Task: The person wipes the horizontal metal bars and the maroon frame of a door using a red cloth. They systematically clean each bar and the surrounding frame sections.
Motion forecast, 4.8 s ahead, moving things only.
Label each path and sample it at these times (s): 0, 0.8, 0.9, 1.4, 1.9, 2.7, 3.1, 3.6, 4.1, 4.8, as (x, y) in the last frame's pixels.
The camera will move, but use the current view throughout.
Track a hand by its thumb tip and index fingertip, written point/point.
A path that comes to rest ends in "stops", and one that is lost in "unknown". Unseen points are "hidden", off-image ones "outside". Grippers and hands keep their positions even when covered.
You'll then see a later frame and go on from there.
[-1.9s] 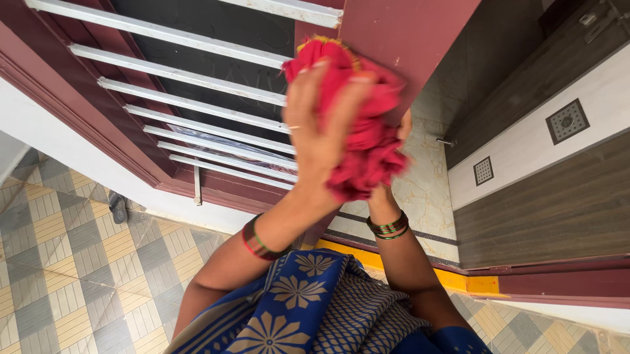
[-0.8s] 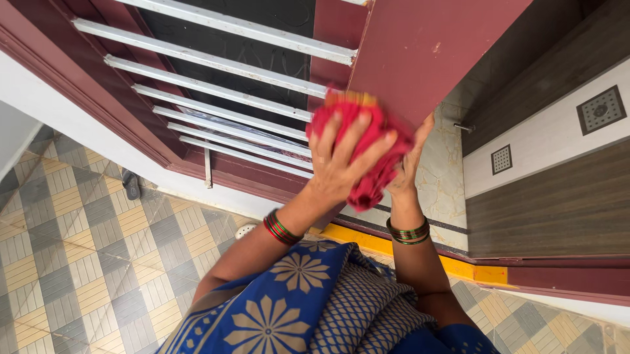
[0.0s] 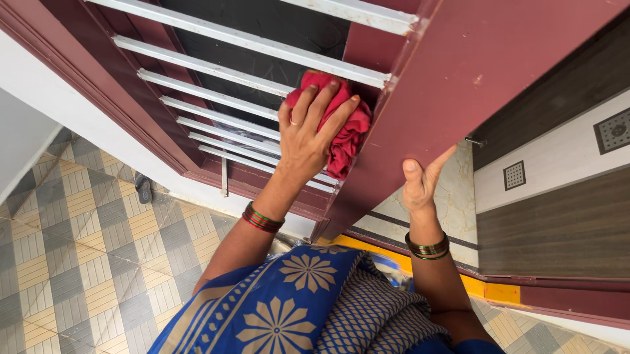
red cloth: (330, 120) (215, 75) (276, 97) (361, 215) (456, 135) (434, 156) (387, 200) (503, 90) (393, 180) (378, 175)
left hand: (338, 120)/(352, 95) (220, 75)/(212, 40) (279, 104)/(276, 66) (345, 228)/(386, 160) (330, 222)/(348, 152) (373, 202)/(396, 171) (335, 185)/(347, 175) (369, 189)/(371, 173) (363, 190)/(366, 177) (362, 189)/(365, 178)
right hand: (410, 163)/(450, 126) (399, 159)/(434, 127) (398, 157)/(435, 124) (344, 247)/(380, 194) (414, 159)/(430, 135) (406, 171)/(402, 150) (368, 201)/(365, 190) (467, 109)/(476, 83) (385, 181)/(381, 170) (368, 173)/(368, 164)

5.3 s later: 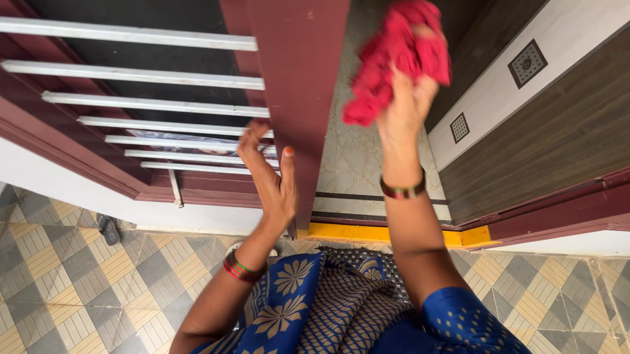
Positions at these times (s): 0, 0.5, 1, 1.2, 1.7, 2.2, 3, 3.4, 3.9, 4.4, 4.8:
red cloth: (399, 61) (321, 170) (329, 73) (312, 157) (328, 103) (318, 181) (230, 155) (284, 127) (267, 109) (195, 101) (273, 88)
left hand: (286, 149)/(264, 128) (298, 134)/(241, 107) (283, 152)/(247, 110) (273, 164)/(242, 110) (280, 176)/(257, 122) (278, 164)/(275, 149) (267, 172)/(220, 137) (304, 139)/(308, 105) (280, 115)/(282, 94) (221, 107)/(206, 76) (290, 93)/(294, 65)
right hand: (384, 75)/(406, 46) (322, 158)/(319, 145) (316, 88)/(336, 47) (295, 158)/(327, 122) (306, 105)/(367, 76) (300, 189)/(324, 165) (315, 163)/(334, 138) (342, 150)/(421, 120) (399, 146)/(460, 107) (311, 119)/(306, 96) (318, 103)/(322, 87)

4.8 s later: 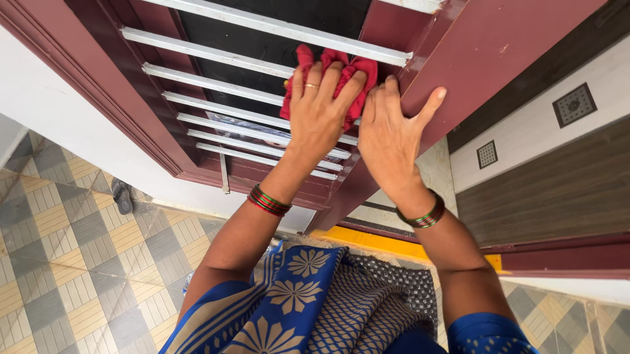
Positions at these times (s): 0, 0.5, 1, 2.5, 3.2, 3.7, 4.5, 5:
red cloth: (331, 87) (99, 52) (283, 74) (121, 16) (341, 50) (150, 28) (145, 100) (232, 101)
left hand: (345, 94)/(358, 67) (135, 74)/(114, 39) (293, 97)/(296, 58) (153, 47)/outside (365, 70)/(380, 25) (164, 41)/outside (177, 111)/(148, 71) (249, 115)/(246, 98)
right hand: (373, 108)/(380, 92) (330, 103)/(339, 84) (349, 102)/(350, 81) (340, 108)/(357, 84) (339, 117)/(352, 110) (344, 112)/(360, 83) (336, 117)/(355, 91) (343, 116)/(356, 90)

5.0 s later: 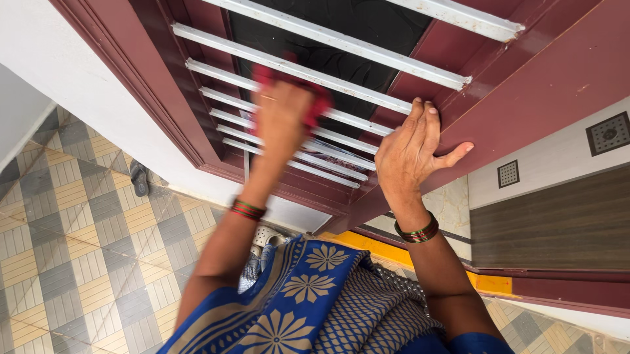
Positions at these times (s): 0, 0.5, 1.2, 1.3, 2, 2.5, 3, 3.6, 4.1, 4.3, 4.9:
red cloth: (290, 100) (323, 103) (358, 126) (366, 133) (269, 115) (216, 106) (270, 204) (304, 208) (283, 176) (251, 161) (340, 192)
left hand: (303, 115)/(307, 99) (332, 114)/(339, 102) (365, 140)/(373, 116) (380, 160)/(388, 129) (272, 131)/(278, 109) (229, 123)/(217, 92) (247, 183)/(266, 179) (250, 191)/(250, 188) (217, 182)/(227, 179) (223, 184)/(231, 182) (217, 185)/(220, 182)
right hand: (400, 127)/(420, 103) (410, 134)/(418, 99) (408, 131)/(420, 100) (406, 129)/(420, 101) (405, 135)/(420, 107) (400, 136)/(418, 106) (296, 211)/(299, 181) (298, 223)/(311, 199) (278, 192)/(284, 166) (254, 174)/(251, 151) (331, 207)/(347, 180)

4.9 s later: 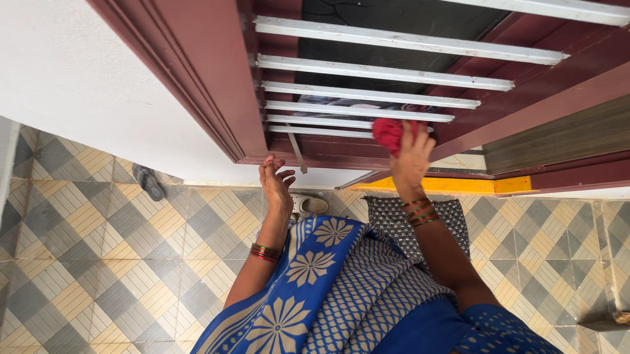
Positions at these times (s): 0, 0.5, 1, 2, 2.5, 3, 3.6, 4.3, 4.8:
red cloth: (397, 135) (337, 138) (423, 158) (388, 144) (374, 161) (310, 192) (288, 170) (398, 183) (347, 172)
left hand: (271, 162)/(273, 158) (333, 163)/(333, 161) (301, 160)/(292, 158) (289, 170)/(277, 165) (283, 174)/(274, 168) (264, 189)/(254, 185) (246, 214)/(235, 211) (370, 174)/(361, 166) (309, 169)/(344, 155)
right hand: (389, 154)/(402, 120) (340, 156)/(339, 127) (414, 177)/(428, 146) (384, 154)/(397, 125) (385, 167)/(389, 146) (320, 195)/(300, 183) (301, 184)/(286, 177) (407, 194)/(409, 168) (344, 181)/(342, 152)

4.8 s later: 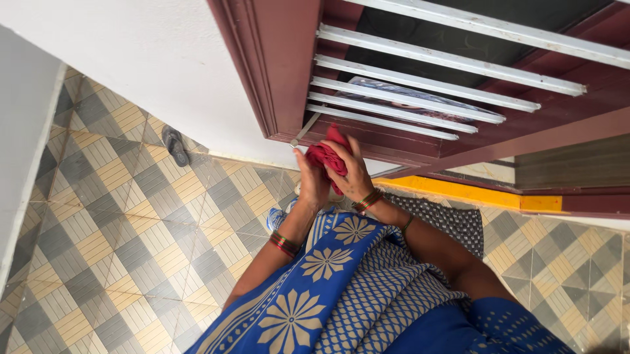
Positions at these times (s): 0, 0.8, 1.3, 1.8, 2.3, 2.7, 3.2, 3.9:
red cloth: (330, 157) (258, 134) (238, 35) (316, 49) (444, 92) (439, 104) (316, 100) (416, 160)
left hand: (293, 151)/(330, 140) (217, 180)/(236, 165) (235, 163)/(250, 154) (255, 147)/(264, 142) (312, 111)/(308, 93) (295, 85)/(271, 64) (285, 85)/(258, 62) (270, 101)/(264, 91)
right hand: (326, 165)/(325, 136) (258, 144)/(241, 132) (252, 55)/(223, 25) (300, 68)/(303, 24) (425, 121)/(444, 71) (416, 112)/(443, 78) (313, 115)/(311, 74) (412, 168)/(432, 149)

